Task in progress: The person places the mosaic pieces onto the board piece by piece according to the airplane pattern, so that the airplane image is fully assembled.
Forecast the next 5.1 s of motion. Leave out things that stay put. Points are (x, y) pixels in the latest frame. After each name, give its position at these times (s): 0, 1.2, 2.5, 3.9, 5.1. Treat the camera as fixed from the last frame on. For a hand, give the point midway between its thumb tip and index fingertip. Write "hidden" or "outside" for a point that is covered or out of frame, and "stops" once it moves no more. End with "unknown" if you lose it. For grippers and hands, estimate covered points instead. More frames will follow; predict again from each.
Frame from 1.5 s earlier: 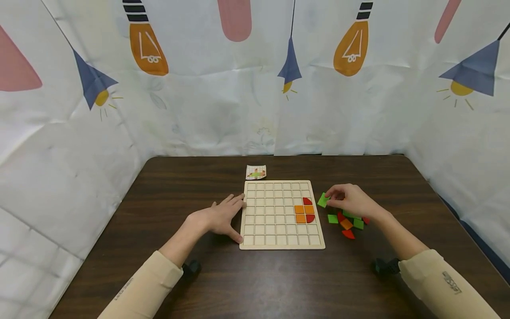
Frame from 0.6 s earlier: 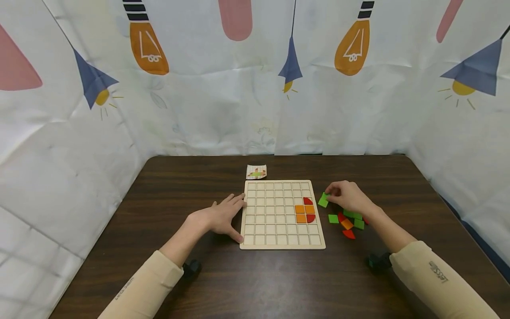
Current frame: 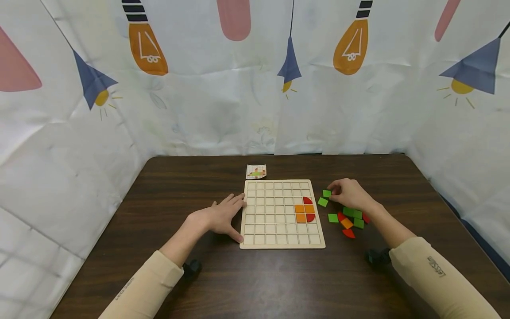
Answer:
green square mosaic tile: (327, 193) (318, 191) (294, 203) (290, 209) (290, 209)
right hand: (323, 196) (314, 193) (289, 205) (290, 208) (319, 204)

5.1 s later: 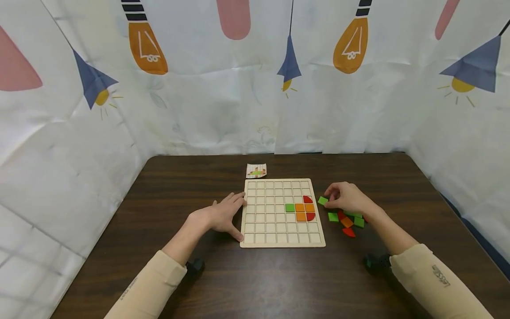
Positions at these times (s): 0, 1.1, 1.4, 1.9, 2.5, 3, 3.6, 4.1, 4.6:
green square mosaic tile: (323, 200) (322, 200) (323, 198) (314, 200) (303, 205) (296, 211) (290, 216) stops
right hand: (319, 203) (318, 203) (318, 202) (310, 203) (297, 208) (290, 213) (284, 219) (284, 220) (292, 216)

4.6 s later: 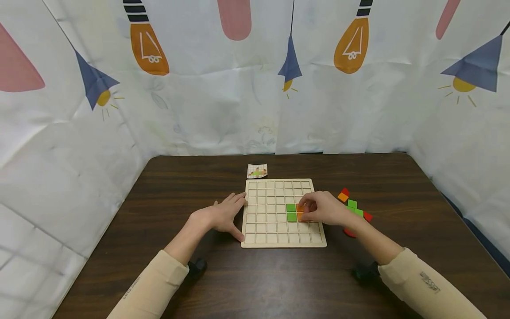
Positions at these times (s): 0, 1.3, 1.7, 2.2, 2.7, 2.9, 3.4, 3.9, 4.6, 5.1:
green square mosaic tile: (352, 204) (352, 204) (352, 204) (352, 202) (351, 200) (351, 200) (349, 196) (335, 194) (314, 199) (300, 203)
right hand: (294, 216) (341, 204) (350, 205) (349, 204) (347, 203) (347, 203) (345, 200) (331, 197) (310, 202) (295, 205)

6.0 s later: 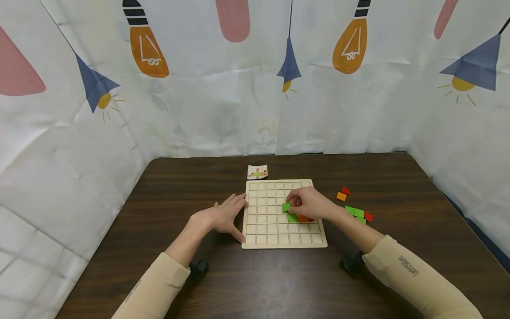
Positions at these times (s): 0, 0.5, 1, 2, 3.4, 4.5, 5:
green square mosaic tile: (335, 218) (335, 218) (335, 218) (335, 218) (328, 211) (328, 210) (324, 206)
right hand: (280, 209) (276, 211) (276, 210) (313, 210) (323, 212) (324, 214) (321, 209)

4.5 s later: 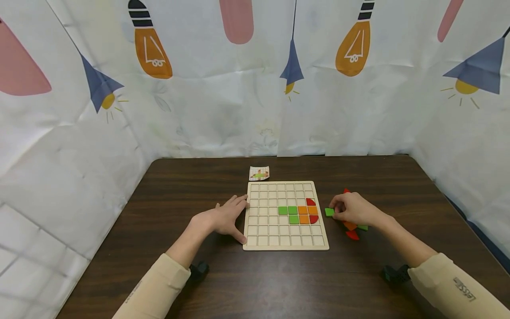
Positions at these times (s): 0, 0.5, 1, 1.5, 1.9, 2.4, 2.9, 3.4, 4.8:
green square mosaic tile: (330, 212) (326, 208) (317, 208) (307, 211) (297, 212) (289, 215) (285, 217) stops
right hand: (326, 215) (323, 211) (313, 211) (304, 214) (293, 215) (284, 218) (279, 220) (278, 223) (312, 213)

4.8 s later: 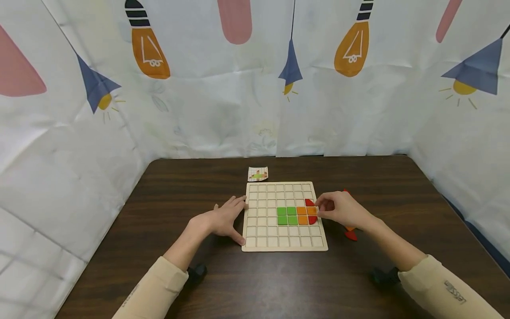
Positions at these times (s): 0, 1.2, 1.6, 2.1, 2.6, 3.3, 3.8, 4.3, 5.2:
green square mosaic tile: (351, 213) (351, 213) (350, 213) (348, 210) (345, 207) (329, 203) (315, 201) (302, 203) (280, 209)
right hand: (311, 213) (341, 215) (344, 217) (343, 213) (341, 211) (326, 206) (312, 204) (298, 205) (274, 212)

